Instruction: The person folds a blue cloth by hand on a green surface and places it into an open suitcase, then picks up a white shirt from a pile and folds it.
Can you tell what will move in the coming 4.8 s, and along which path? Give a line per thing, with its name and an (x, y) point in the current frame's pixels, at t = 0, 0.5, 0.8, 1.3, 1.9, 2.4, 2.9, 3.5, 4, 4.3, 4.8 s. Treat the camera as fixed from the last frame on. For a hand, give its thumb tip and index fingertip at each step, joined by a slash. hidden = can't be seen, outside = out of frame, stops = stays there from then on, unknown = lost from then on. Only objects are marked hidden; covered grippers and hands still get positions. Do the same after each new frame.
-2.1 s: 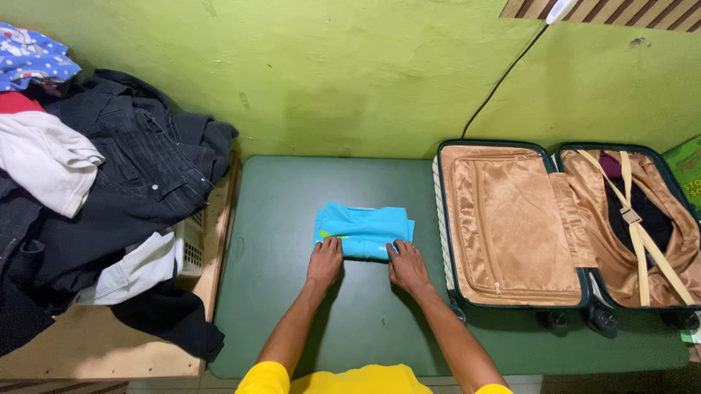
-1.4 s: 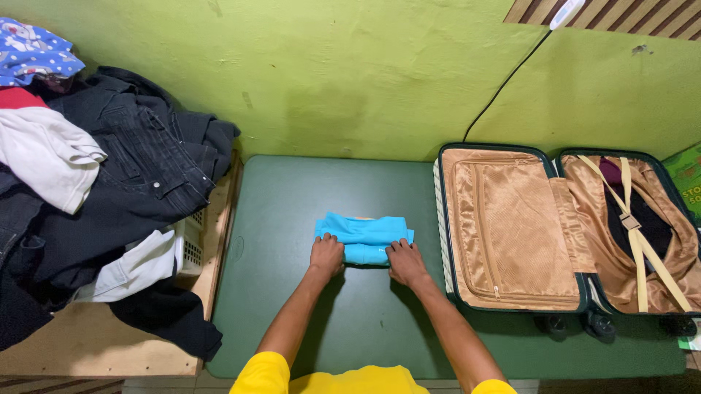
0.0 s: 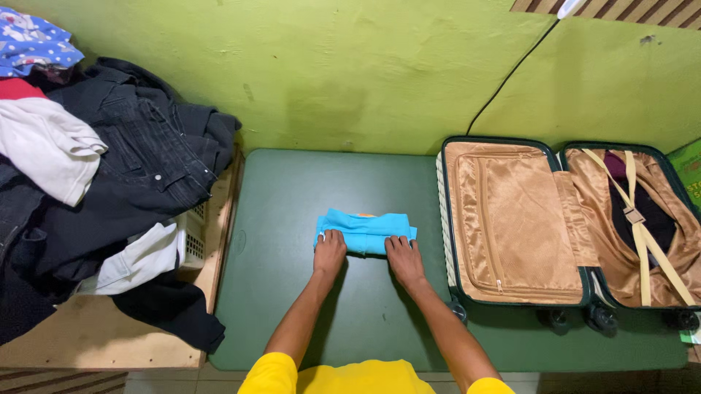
left hand: (337, 244)/(335, 236) (339, 251)/(335, 241) (341, 247)/(342, 229) (341, 246)/(345, 237) (345, 248)/(342, 230) (348, 234)/(348, 223) (351, 244)/(347, 220) (342, 233)/(357, 214) (345, 235)/(353, 209) (343, 237)/(353, 211) (347, 248)/(352, 224)
right hand: (395, 255)/(389, 240) (395, 259)/(391, 240) (394, 256)/(389, 235) (392, 258)/(388, 232) (394, 247)/(388, 233) (400, 248)/(390, 230) (390, 243)/(390, 218) (394, 234)/(389, 214) (396, 244)/(390, 214) (396, 236)/(390, 216) (393, 256)/(391, 230)

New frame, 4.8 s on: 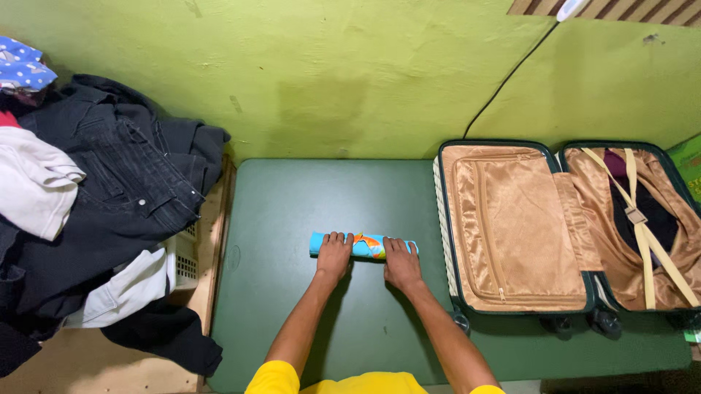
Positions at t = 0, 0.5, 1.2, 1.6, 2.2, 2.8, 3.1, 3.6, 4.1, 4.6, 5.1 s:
blue cloth with orange print: (366, 246) (362, 268) (351, 287) (346, 283) (380, 284) (426, 277) (455, 274) (464, 264) (476, 263) (515, 269) (591, 266)
left hand: (343, 260)/(347, 236) (336, 276)/(344, 255) (327, 287)/(338, 268) (322, 290)/(332, 262) (382, 279)/(353, 263) (440, 272)/(393, 252) (470, 272)/(425, 247) (479, 263)/(440, 237) (484, 259)/(452, 233) (525, 259)/(493, 236) (586, 259)/(570, 231)
right hand: (390, 266)/(387, 239) (391, 282)/(384, 260) (375, 305)/(372, 282) (373, 310)/(375, 286) (401, 319)/(407, 296) (448, 324)/(453, 295) (473, 319)/(484, 292) (473, 308)/(488, 274) (502, 278)/(502, 259) (536, 271)/(526, 259) (586, 275)/(587, 249)

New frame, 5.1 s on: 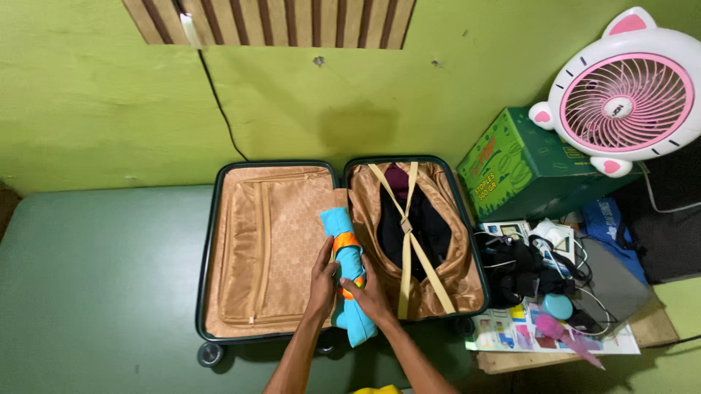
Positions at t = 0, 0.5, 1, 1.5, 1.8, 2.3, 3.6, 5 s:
blue cloth with orange print: (349, 269) (388, 254) (398, 251) (406, 248) (413, 250) (403, 254) (397, 263) (409, 241)
left hand: (336, 263)/(331, 236) (376, 244)/(371, 233) (382, 244)/(380, 235) (378, 250)/(374, 233) (352, 257)/(355, 236) (351, 260)/(351, 238) (393, 254)/(394, 244) (406, 233)/(396, 229)
right hand: (342, 279)/(360, 252) (386, 259)/(391, 237) (392, 250)/(395, 241) (401, 248)/(406, 241) (407, 250)/(414, 244) (396, 254)/(402, 247) (403, 255)/(413, 243) (441, 225)/(438, 212)

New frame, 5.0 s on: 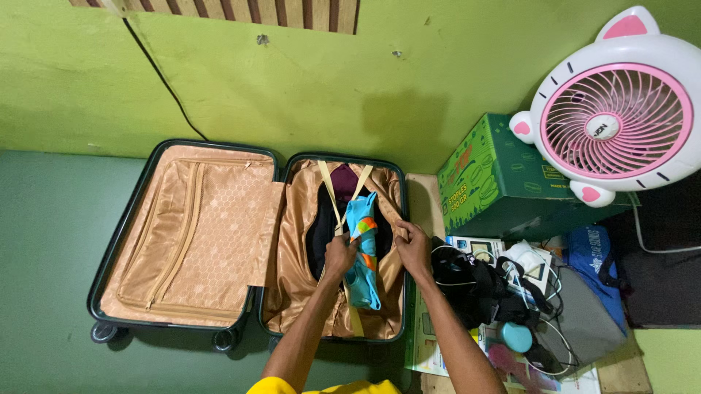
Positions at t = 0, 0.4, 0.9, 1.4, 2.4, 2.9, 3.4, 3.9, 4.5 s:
blue cloth with orange print: (363, 248) (363, 242) (365, 241) (365, 240) (363, 235) (360, 222) (365, 226) (368, 226) (363, 221)
left hand: (359, 238)/(352, 233) (358, 235)/(353, 227) (359, 233)/(349, 210) (364, 268)/(362, 224) (361, 260)/(364, 226) (367, 243)/(365, 209) (365, 240)/(362, 206) (377, 219)/(361, 200) (364, 228)/(370, 199)
right hand: (397, 236)/(397, 221) (395, 237)/(391, 225) (398, 253)/(391, 240) (396, 264)/(392, 261) (399, 257)/(398, 261) (405, 257)/(400, 257) (397, 243)/(396, 249) (389, 238)/(402, 246) (399, 241)/(391, 223)

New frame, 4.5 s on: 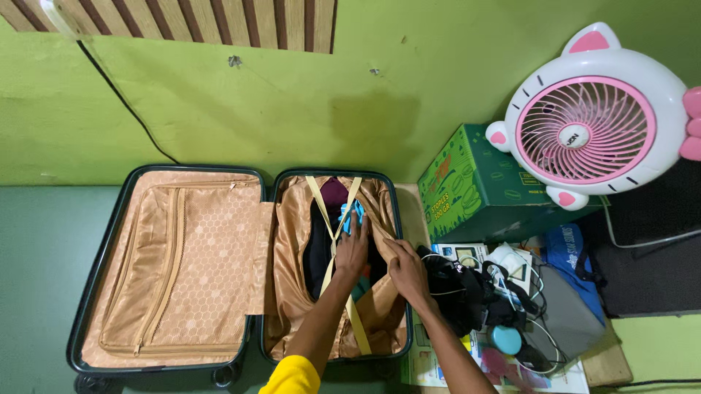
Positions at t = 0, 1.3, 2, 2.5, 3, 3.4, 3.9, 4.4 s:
left hand: (357, 244)/(362, 214) (364, 243)/(363, 213) (368, 271)/(357, 242) (371, 276)/(360, 245) (368, 272)/(360, 241) (355, 278)/(354, 257) (361, 282)/(361, 256) (359, 286)/(362, 256)
right hand: (397, 258)/(387, 240) (408, 244)/(402, 218) (404, 250)/(401, 234) (398, 258)/(399, 234) (392, 261)/(400, 234) (393, 263)/(400, 235) (397, 268)/(400, 235) (395, 272)/(396, 239)

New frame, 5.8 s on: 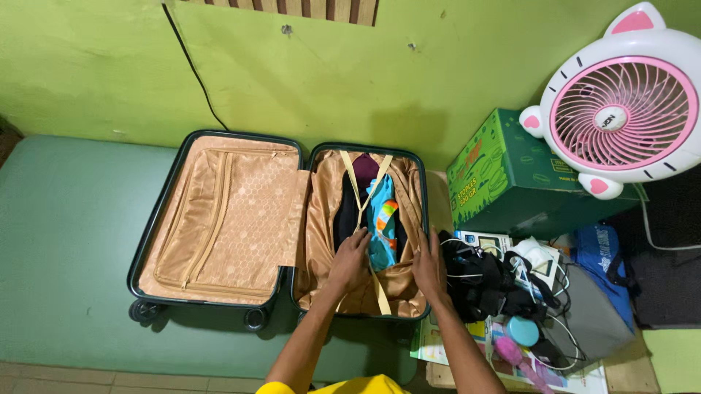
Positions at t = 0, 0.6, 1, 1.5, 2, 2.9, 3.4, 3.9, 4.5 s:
left hand: (364, 264)/(369, 233) (381, 269)/(382, 248) (385, 267)/(384, 247) (378, 262)/(378, 239) (360, 259)/(361, 237) (322, 271)/(332, 244) (269, 262)/(266, 237) (220, 244)/(211, 221) (197, 242)/(187, 218)
right hand: (417, 252)/(422, 229) (417, 263)/(408, 235) (408, 250)/(407, 226) (392, 259)/(384, 230) (382, 264)/(381, 243) (362, 256)/(378, 238) (299, 260)/(312, 237) (274, 252)/(286, 228) (263, 244)/(276, 222)

